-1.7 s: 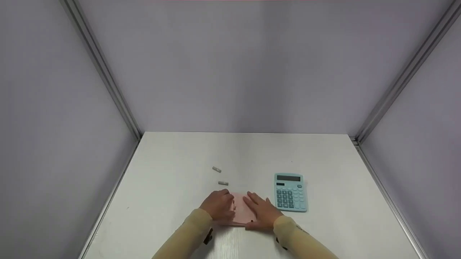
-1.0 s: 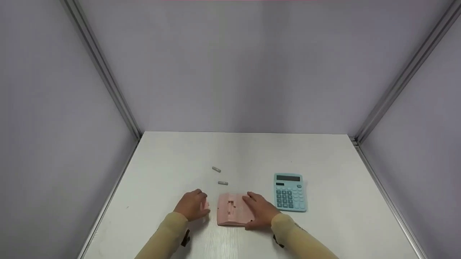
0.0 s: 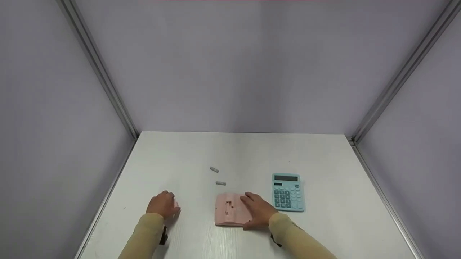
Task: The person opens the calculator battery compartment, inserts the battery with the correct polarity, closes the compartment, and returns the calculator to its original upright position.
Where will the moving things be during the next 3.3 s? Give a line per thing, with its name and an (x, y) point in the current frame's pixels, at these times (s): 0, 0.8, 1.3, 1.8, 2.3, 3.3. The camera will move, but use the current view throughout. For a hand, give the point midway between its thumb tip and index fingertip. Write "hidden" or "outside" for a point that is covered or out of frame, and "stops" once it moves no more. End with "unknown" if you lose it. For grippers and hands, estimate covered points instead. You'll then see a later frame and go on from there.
left hand: (175, 204) (173, 207) (171, 206) (169, 206) (174, 197) (202, 184)

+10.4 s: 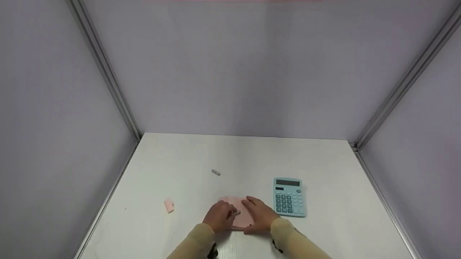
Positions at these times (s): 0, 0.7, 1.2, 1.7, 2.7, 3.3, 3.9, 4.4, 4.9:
left hand: (235, 214) (238, 215) (235, 213) (236, 215) (234, 203) (236, 208) (235, 209) (235, 210) (234, 214)

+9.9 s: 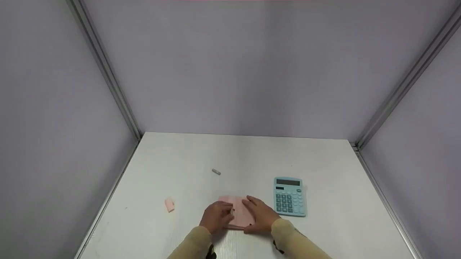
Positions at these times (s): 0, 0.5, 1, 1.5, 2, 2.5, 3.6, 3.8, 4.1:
left hand: (232, 212) (232, 213) (232, 211) (232, 211) (232, 210) (230, 211) (231, 210) (230, 210) (221, 200)

